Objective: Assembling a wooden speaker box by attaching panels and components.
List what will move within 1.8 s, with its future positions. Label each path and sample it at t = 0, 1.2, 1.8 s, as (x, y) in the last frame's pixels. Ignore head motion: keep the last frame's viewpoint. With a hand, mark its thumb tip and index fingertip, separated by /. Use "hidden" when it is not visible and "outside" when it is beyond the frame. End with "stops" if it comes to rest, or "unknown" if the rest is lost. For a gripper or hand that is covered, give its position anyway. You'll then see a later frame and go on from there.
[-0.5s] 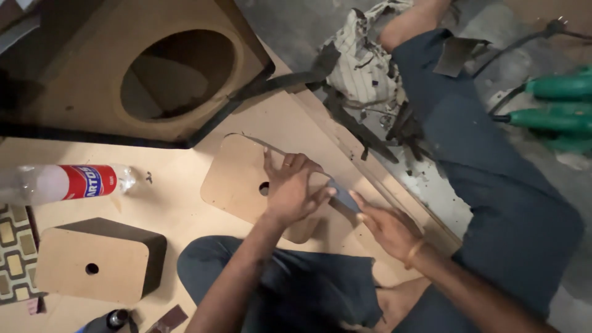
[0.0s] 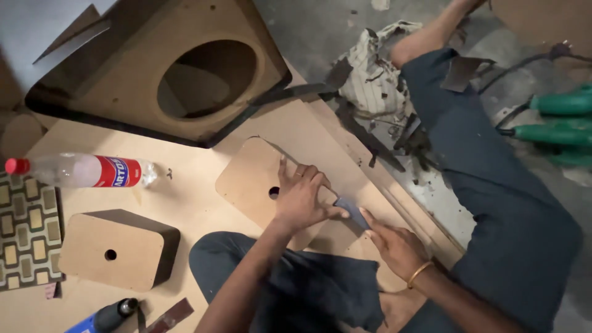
flat gray metal blade tool: (352, 213) (321, 186) (333, 196)
left hand: (346, 221)/(327, 187) (239, 148)/(237, 144) (273, 141)/(270, 137)
right hand: (369, 232)/(362, 206) (344, 207)/(335, 182) (346, 223)/(350, 199)

